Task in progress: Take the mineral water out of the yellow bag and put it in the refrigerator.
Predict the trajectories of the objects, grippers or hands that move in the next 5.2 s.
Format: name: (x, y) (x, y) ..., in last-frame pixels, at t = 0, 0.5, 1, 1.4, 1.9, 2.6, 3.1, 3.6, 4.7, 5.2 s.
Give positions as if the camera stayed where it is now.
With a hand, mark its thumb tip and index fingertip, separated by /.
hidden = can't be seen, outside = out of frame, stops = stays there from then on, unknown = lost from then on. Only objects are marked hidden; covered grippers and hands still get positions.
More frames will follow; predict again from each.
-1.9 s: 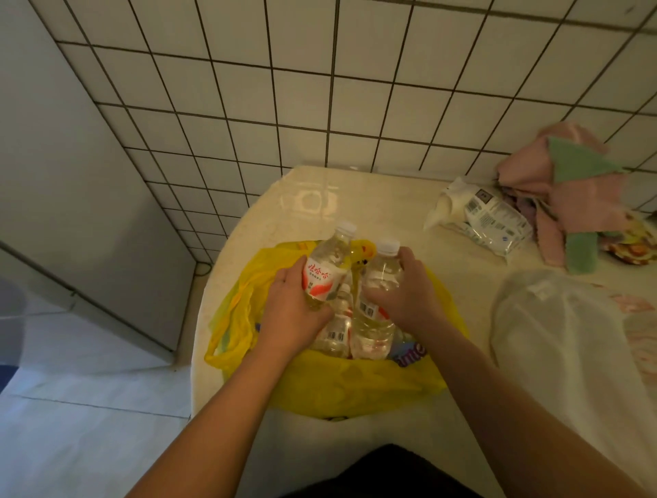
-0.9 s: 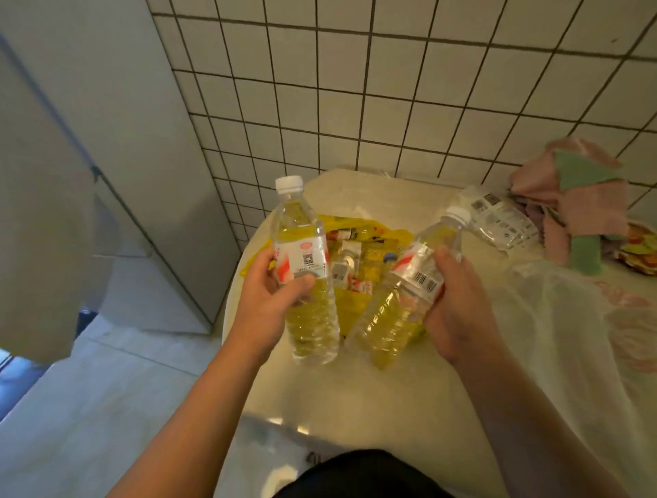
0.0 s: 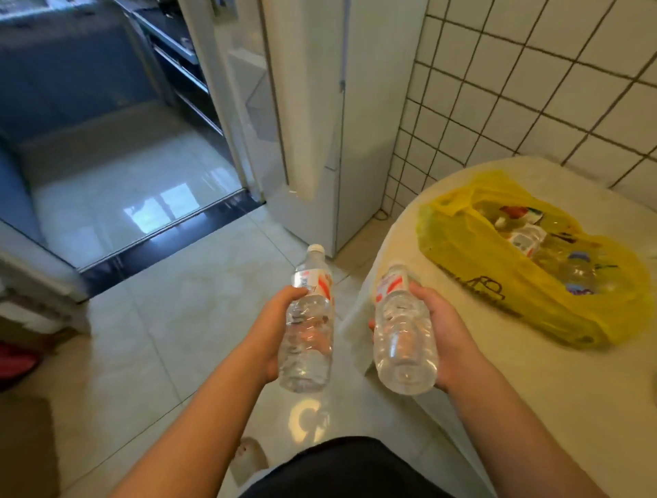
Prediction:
clear water bottle with white cap and red-white label: (308, 323) (9, 319) outside (38, 118) (123, 67) outside outside outside outside outside
clear water bottle with white cap and red-white label: (402, 331) (105, 294) (71, 199) (96, 110) (152, 60) outside outside outside outside outside
left hand: (314, 293)/(325, 311) (73, 288)/(104, 305) (41, 223)/(65, 236) (72, 132)/(88, 144) (148, 88)/(159, 92) outside outside outside outside outside
right hand: (404, 281)/(378, 302) (148, 268)/(141, 287) (107, 205)/(121, 196) (120, 126)/(137, 120) (174, 85)/(191, 78) outside outside outside outside outside

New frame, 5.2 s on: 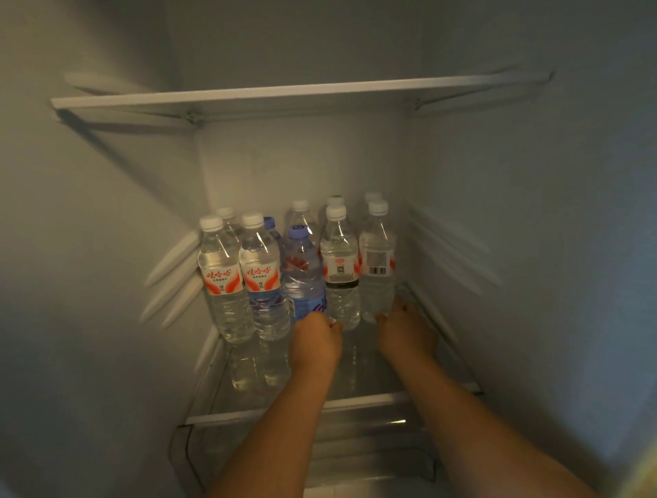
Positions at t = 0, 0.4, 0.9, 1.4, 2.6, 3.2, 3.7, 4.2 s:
left hand: (336, 322)/(332, 338) (341, 333)/(340, 347) (312, 417)/(285, 376) outside unknown
right hand: (381, 310)/(396, 298) (382, 325)/(394, 306) (347, 391)/(367, 335) outside unknown

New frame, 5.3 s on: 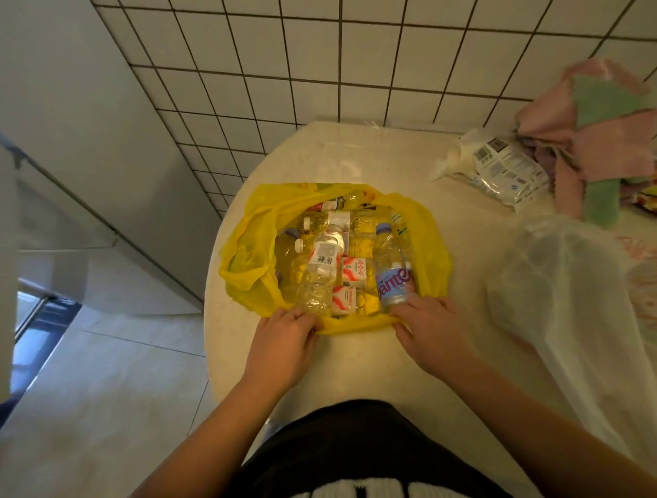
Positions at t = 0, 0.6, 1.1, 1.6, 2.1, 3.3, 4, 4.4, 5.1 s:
clear water bottle with white cap and red-white label: (322, 267) (328, 261) (324, 264) (321, 247) (271, 250) outside outside outside outside
blue water bottle with blue cap: (392, 269) (388, 258) (382, 253) (381, 249) (393, 262) outside outside outside outside
left hand: (317, 333)/(316, 331) (343, 282)/(324, 250) (344, 287)/(305, 261) (336, 281)/(307, 248) (305, 277)/(266, 239) outside outside outside outside
right hand: (395, 327)/(392, 315) (379, 271)/(396, 251) (370, 274)/(392, 233) (365, 261)/(390, 219) (383, 272)/(403, 228) outside outside outside outside

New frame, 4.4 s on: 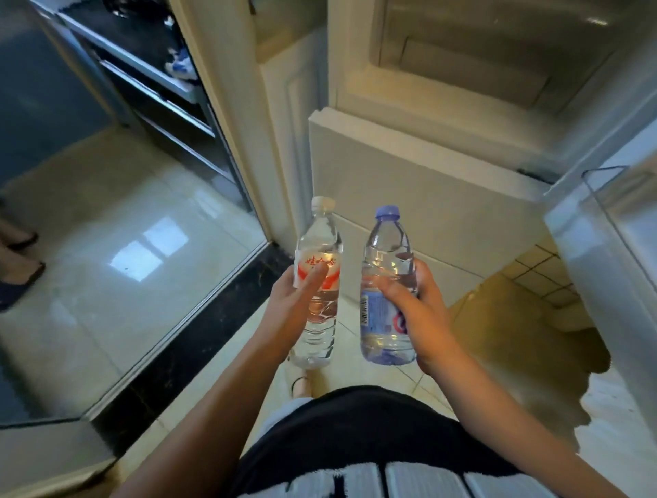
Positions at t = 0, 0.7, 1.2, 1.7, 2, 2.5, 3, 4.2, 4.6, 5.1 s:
clear water bottle with white cap and red-white label: (316, 285) outside outside outside outside outside outside outside hidden hidden
blue water bottle with blue cap: (388, 290) outside outside outside outside outside outside outside outside hidden
left hand: (327, 266)/(331, 268) outside outside outside outside outside outside (386, 167)/(387, 128) (376, 290)/(385, 249) outside/(469, 467)
right hand: (378, 279)/(389, 263) outside outside outside outside outside outside (411, 175)/(449, 144) (419, 317)/(456, 290) outside

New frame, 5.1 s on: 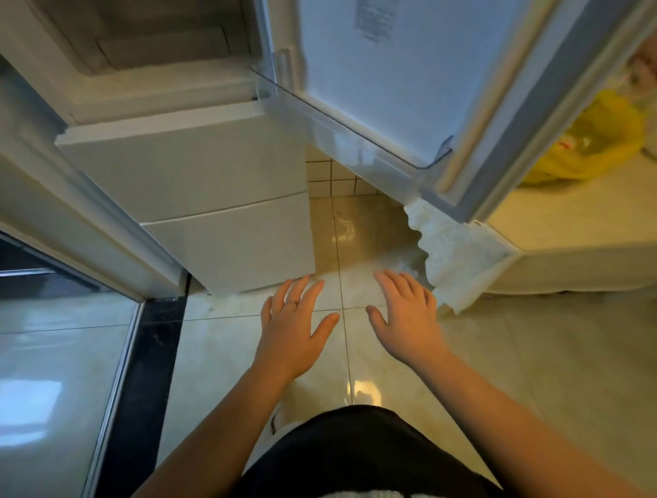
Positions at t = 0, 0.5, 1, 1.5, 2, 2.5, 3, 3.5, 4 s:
clear water bottle with white cap and red-white label: hidden (567, 155) (567, 155) (567, 155) (567, 155) (567, 155) (554, 173) (579, 152) (595, 119)
clear water bottle with white cap and red-white label: hidden (560, 142) (560, 142) (560, 142) (560, 142) (559, 139) (545, 149) (579, 126) (638, 82)
left hand: (335, 310)/(320, 278) (500, 355)/(478, 317) (605, 266)/(583, 241) (626, 191)/(594, 179) (599, 155)/(583, 144) (556, 164)/(537, 157) (547, 187)/(514, 169) (582, 164)/(548, 152) (590, 107)/(563, 120)
right hand: (368, 304)/(377, 269) (531, 366)/(542, 329) (623, 281)/(634, 256) (633, 198)/(637, 178) (625, 144)/(620, 125) (573, 146)/(560, 135) (561, 159)/(540, 134) (590, 130)/(575, 116) outside/(646, 84)

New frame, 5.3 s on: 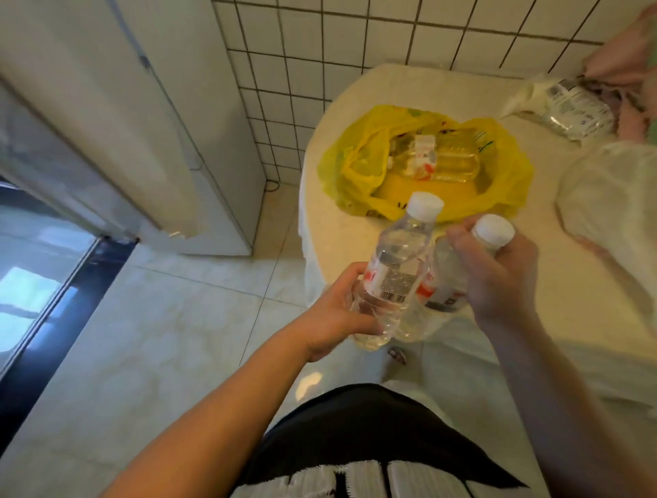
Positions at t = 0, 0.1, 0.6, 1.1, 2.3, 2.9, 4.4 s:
clear water bottle with white cap and red-white label: (392, 273) (344, 301) (67, 408) outside outside outside outside
clear water bottle with white cap and red-white label: (447, 282) (396, 321) (102, 395) outside outside outside outside
left hand: (377, 338)/(384, 280) (335, 369)/(341, 303) (96, 448)/(63, 391) outside outside outside outside
right hand: (456, 229)/(458, 236) (398, 269)/(405, 273) (66, 360)/(66, 367) outside outside outside outside

